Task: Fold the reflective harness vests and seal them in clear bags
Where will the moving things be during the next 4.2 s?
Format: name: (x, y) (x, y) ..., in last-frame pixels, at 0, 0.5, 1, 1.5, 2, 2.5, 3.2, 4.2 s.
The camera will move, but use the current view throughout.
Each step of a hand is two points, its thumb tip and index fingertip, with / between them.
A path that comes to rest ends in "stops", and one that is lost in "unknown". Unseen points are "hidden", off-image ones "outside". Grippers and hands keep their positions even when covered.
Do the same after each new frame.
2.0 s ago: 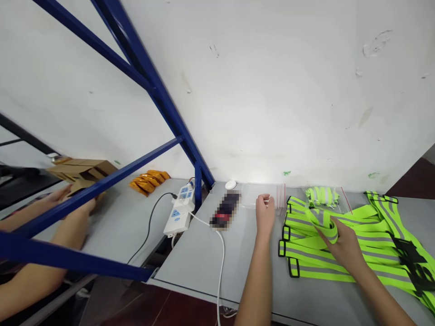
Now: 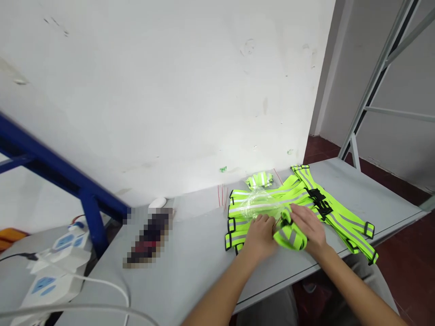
rolled neon reflective harness vest: (291, 235) (278, 255) (278, 239) (276, 232) (280, 224) (282, 217) (276, 205) (263, 213)
clear zip bag: (262, 205) (266, 202) (260, 194) (264, 198) (264, 193) (259, 196) (254, 198) (255, 207)
right hand: (294, 228)/(288, 216) (283, 242)/(267, 238) (292, 229)/(272, 224) (296, 228)/(272, 219) (295, 225)/(276, 212) (297, 222)/(281, 204) (292, 214)/(277, 197) (271, 231)/(268, 213)

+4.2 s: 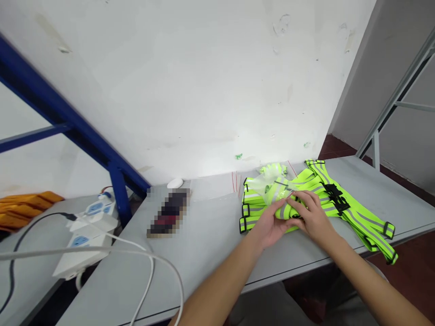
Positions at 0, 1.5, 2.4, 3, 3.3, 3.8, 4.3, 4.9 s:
rolled neon reflective harness vest: (280, 200) (278, 207) (286, 210) (284, 206) (285, 205) (284, 204) (284, 209) (278, 199)
clear zip bag: (275, 192) (280, 208) (288, 212) (287, 210) (288, 208) (286, 207) (286, 211) (278, 201)
left hand: (286, 199)/(292, 196) (309, 223)/(333, 252) (295, 218)/(299, 201) (296, 213)/(296, 200) (293, 213)/(294, 197) (292, 210)/(292, 194) (300, 231)/(297, 200) (295, 234)/(296, 200)
right hand: (287, 218)/(286, 200) (297, 214)/(299, 219) (310, 217)/(307, 218) (293, 206)/(300, 210) (302, 209)/(302, 212) (300, 212)/(302, 213) (310, 215)/(307, 211) (297, 209)/(296, 210)

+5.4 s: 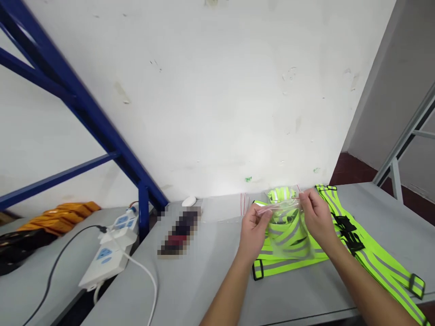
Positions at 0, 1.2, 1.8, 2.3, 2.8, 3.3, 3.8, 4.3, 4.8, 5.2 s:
rolled neon reflective harness vest: (288, 232) (294, 252) (299, 257) (301, 259) (302, 260) (300, 259) (296, 258) (294, 259) (293, 261) (292, 244)
clear zip bag: (288, 229) (294, 248) (298, 252) (300, 253) (302, 255) (300, 254) (296, 253) (294, 254) (293, 257) (292, 242)
left hand: (270, 210)/(270, 214) (282, 219)/(282, 221) (298, 230)/(299, 231) (300, 233)/(297, 229) (298, 231)/(299, 230) (295, 229)/(295, 230) (289, 224)/(291, 226) (283, 219)/(287, 223) (283, 223)/(291, 228) (275, 223)/(275, 206)
right hand: (300, 195)/(301, 207) (308, 224)/(312, 232) (308, 226)/(310, 229) (310, 231)/(310, 234) (304, 232)/(307, 236) (300, 231)/(302, 236) (299, 229)/(303, 235) (298, 230)/(302, 236) (291, 233)/(302, 243) (298, 223)/(306, 236)

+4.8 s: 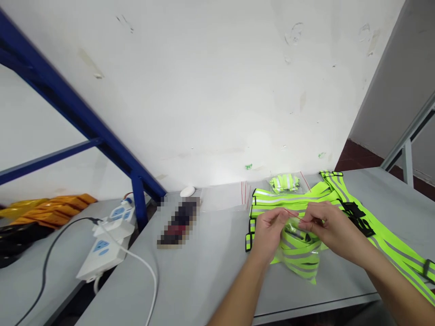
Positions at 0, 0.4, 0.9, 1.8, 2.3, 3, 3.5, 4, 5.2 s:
rolled neon reflective harness vest: (300, 250) (298, 232) (293, 179) (288, 184) (283, 176) (285, 178) (288, 180) (288, 180) (264, 180)
clear zip bag: (300, 246) (298, 230) (293, 180) (288, 184) (283, 176) (285, 177) (289, 181) (289, 181) (265, 179)
left hand: (288, 210)/(296, 215) (280, 210)/(279, 193) (291, 172)/(284, 158) (290, 179)/(285, 172) (273, 188)/(279, 170) (287, 190)/(279, 173) (350, 214)/(351, 197) (343, 205)/(357, 200) (264, 185)/(267, 169)
right hand: (297, 220)/(309, 231) (305, 210)/(314, 224) (303, 171)/(302, 171) (291, 202)/(289, 175) (289, 185)/(287, 165) (291, 189)/(290, 169) (392, 245)/(389, 235) (361, 221)/(366, 220) (288, 191)/(284, 179)

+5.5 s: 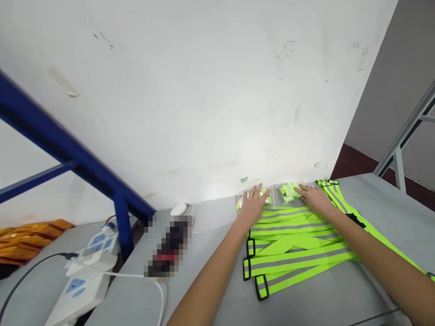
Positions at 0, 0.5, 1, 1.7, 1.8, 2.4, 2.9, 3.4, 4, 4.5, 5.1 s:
neon reflective harness vest with black buckle: (314, 244) (314, 244) (314, 244) (314, 244) (314, 244) (314, 244) (323, 254) (324, 254) (326, 255) (324, 256) (322, 254)
left hand: (261, 203)/(269, 191) (279, 215)/(285, 200) (287, 238)/(282, 218) (358, 233)/(366, 220) (354, 234)/(364, 221) (348, 231)/(363, 222) (348, 231)/(364, 226) (347, 229)/(364, 225) (350, 231)/(372, 230) (348, 233)/(366, 228) (368, 244)/(368, 226)
right hand: (301, 197)/(293, 189) (287, 218)/(289, 201) (290, 235)/(291, 215) (373, 255)/(381, 248) (372, 255)/(380, 248) (368, 254)/(376, 249) (377, 250)/(376, 256) unknown

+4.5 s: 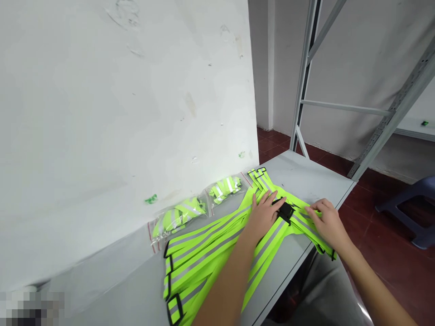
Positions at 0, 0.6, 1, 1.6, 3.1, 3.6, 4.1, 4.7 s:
neon reflective harness vest with black buckle: (270, 235) (267, 236) (268, 239) (254, 242) (253, 239) (254, 240) (252, 243) (248, 242)
left hand: (275, 210)/(286, 198) (287, 212)/(287, 197) (289, 214)/(284, 196) (299, 238)/(290, 216) (294, 217)/(288, 202) (298, 227)/(286, 203) (298, 227)/(285, 203) (282, 213)/(284, 215)
right hand: (305, 208)/(308, 214) (329, 242)/(329, 232) (307, 208)/(309, 200) (263, 187)/(273, 185) (287, 205)/(290, 208) (258, 180)/(263, 179) (265, 180)/(265, 171) (298, 225)/(290, 224)

